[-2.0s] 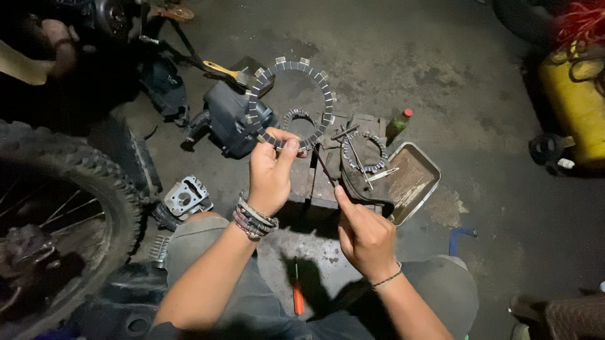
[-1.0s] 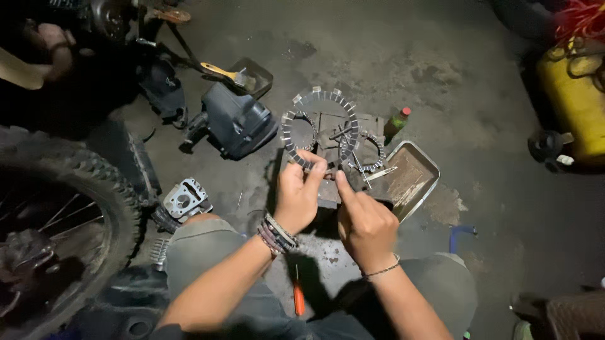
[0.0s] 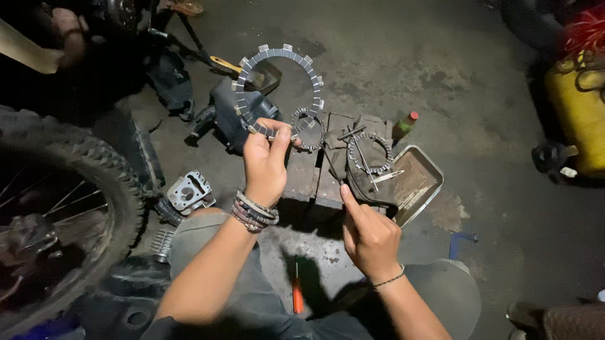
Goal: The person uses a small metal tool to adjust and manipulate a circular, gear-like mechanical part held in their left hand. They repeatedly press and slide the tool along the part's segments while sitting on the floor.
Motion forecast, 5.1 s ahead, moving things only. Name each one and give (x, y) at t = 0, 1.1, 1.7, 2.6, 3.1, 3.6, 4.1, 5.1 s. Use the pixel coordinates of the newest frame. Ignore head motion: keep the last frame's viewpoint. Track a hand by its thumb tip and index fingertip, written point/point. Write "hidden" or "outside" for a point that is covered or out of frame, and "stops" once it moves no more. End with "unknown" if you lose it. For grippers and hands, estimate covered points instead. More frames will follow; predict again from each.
toothed clutch friction ring: (278, 93) (305, 108) (343, 134) (299, 103) (307, 108) (305, 106) (329, 124) (293, 100)
thin rusty metal blade: (339, 181) (342, 179) (356, 172) (340, 178) (339, 178) (338, 178) (348, 174) (367, 179)
left hand: (284, 127)/(287, 130) (307, 141)/(312, 143) (340, 167)/(344, 170) (301, 132)/(303, 133) (307, 139)/(311, 140) (305, 138)/(309, 139) (327, 155)/(330, 157) (292, 131)/(295, 132)
right hand: (352, 214)/(341, 190) (356, 210)/(344, 185) (365, 198)/(353, 173) (355, 212)/(343, 187) (352, 209)/(341, 185) (351, 211)/(341, 185) (357, 206)/(348, 179) (373, 207)/(371, 179)

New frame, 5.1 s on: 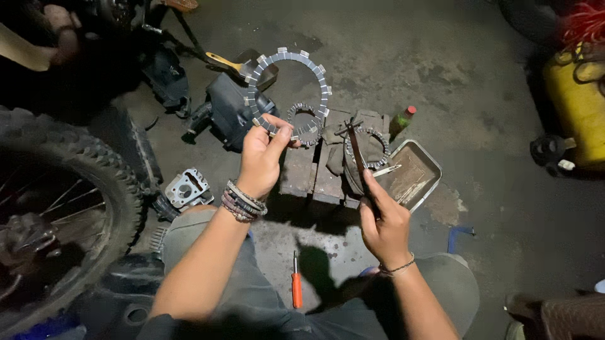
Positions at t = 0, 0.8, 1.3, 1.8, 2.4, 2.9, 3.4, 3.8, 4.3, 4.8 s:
toothed clutch friction ring: (287, 94) (310, 106) (335, 107) (357, 116) (366, 116) (346, 106) (334, 105) (332, 103) (325, 100) (331, 106)
thin rusty metal blade: (363, 173) (374, 172) (388, 160) (385, 147) (387, 156) (374, 150) (361, 169) (377, 178) (368, 176) (352, 164)
left hand: (287, 126)/(290, 127) (300, 138)/(305, 139) (327, 136)/(327, 131) (351, 163)/(335, 112) (362, 151)/(362, 149) (346, 143)/(347, 148) (335, 145)/(338, 147) (330, 140)/(338, 147) (318, 131)/(331, 139) (326, 139)/(332, 148)
right hand: (369, 201)/(366, 173) (376, 201)/(382, 174) (383, 164)/(382, 150) (372, 145)/(365, 148) (380, 144)/(371, 147) (371, 158)/(361, 150) (362, 175)/(370, 146) (377, 181)/(388, 154) (368, 180)/(378, 152) (354, 184)/(356, 160)

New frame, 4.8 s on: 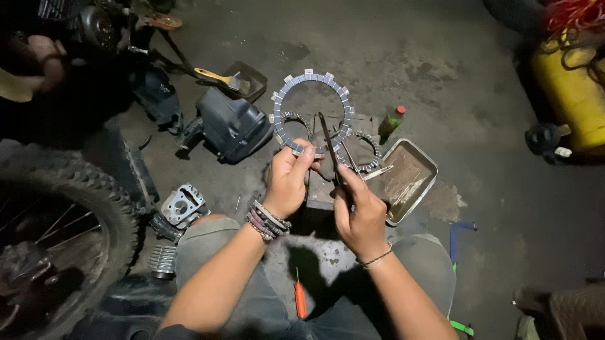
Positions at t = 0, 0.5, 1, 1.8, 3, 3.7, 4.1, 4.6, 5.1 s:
toothed clutch friction ring: (312, 114) (311, 113) (286, 100) (307, 110) (305, 109) (292, 102) (277, 98) (285, 100) (304, 110)
thin rusty metal blade: (337, 170) (331, 164) (324, 169) (331, 168) (330, 168) (336, 165) (332, 165) stops
left hand: (310, 147)/(317, 155) (307, 146)/(315, 158) (290, 135)/(299, 139) (307, 147)/(314, 160) (304, 148)/(310, 162) (298, 138)/(310, 142) (291, 132)/(299, 125) (298, 136)/(303, 126) (307, 148)/(310, 144)
right hand: (341, 190)/(340, 166) (338, 191)/(330, 167) (338, 194)/(325, 170) (339, 195)/(331, 172) (339, 195)/(331, 172) (343, 194)/(337, 169) (341, 194)/(335, 170) (343, 194)/(335, 171) (336, 195)/(329, 169)

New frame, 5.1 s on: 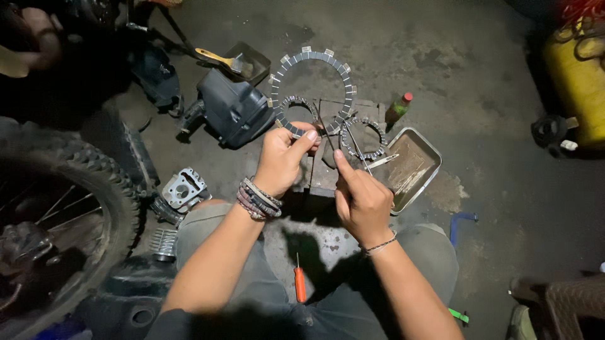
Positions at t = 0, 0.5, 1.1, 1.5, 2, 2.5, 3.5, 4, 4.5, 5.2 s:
toothed clutch friction ring: (312, 93) (308, 91) (315, 94) (313, 94) (284, 76) (316, 92) (287, 73) (312, 84) (325, 92) (344, 115)
thin rusty metal blade: (335, 151) (332, 151) (333, 150) (333, 150) (333, 153) (335, 150) (333, 151) (335, 150) (371, 149) (379, 153)
left hand: (314, 133)/(316, 129) (311, 129)/(313, 128) (315, 130)/(316, 130) (315, 130)/(316, 131) (289, 114)/(295, 115) (315, 127)/(318, 128) (288, 111)/(294, 112) (307, 122)/(315, 122) (317, 128)/(328, 128) (340, 148)/(344, 152)
right hand: (342, 182)/(336, 155) (344, 182)/(333, 156) (343, 180)/(334, 153) (343, 180)/(334, 153) (343, 182)/(334, 159) (341, 179)/(336, 152) (343, 182)/(335, 156) (344, 180)/(337, 153) (370, 167)/(382, 137) (369, 157)/(392, 132)

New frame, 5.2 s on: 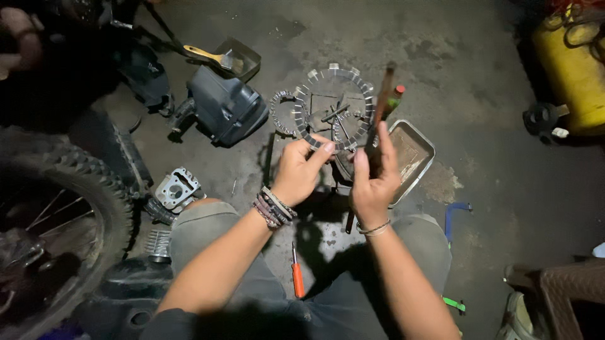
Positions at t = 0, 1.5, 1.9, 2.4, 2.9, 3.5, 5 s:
toothed clutch friction ring: (335, 110) (306, 94) (294, 87) (279, 81) (282, 80) (293, 87) (280, 81)
thin rusty metal blade: (371, 146) (326, 141) (321, 142) (316, 146) (318, 147) (326, 143) (317, 147)
left hand: (331, 143)/(336, 147) (306, 127)/(309, 140) (297, 123)/(300, 133) (284, 114)/(288, 125) (288, 116)/(292, 128) (295, 120)/(299, 130) (285, 115)/(288, 128)
right hand: (361, 151)/(384, 125) (335, 170)/(327, 145) (332, 173)/(322, 148) (332, 175)/(317, 150) (335, 176)/(321, 153) (337, 173)/(328, 149) (330, 178)/(318, 153)

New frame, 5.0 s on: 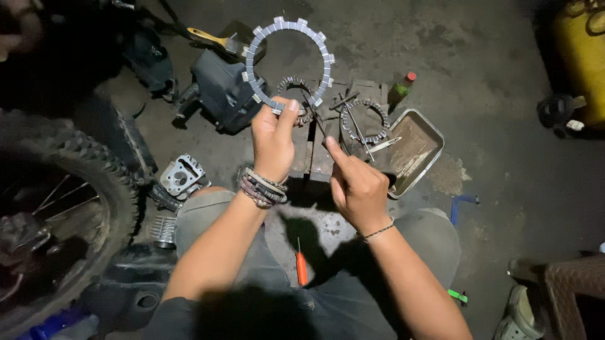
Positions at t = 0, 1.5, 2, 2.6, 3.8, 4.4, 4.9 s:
toothed clutch friction ring: (288, 65) (305, 73) (263, 53) (294, 65) (298, 67) (304, 70) (306, 72)
left hand: (292, 102)/(295, 115) (308, 112)/(313, 123) (274, 92)/(282, 102) (300, 106)/(303, 117) (301, 108)/(305, 121) (306, 113)/(310, 125) (308, 111)/(312, 124)

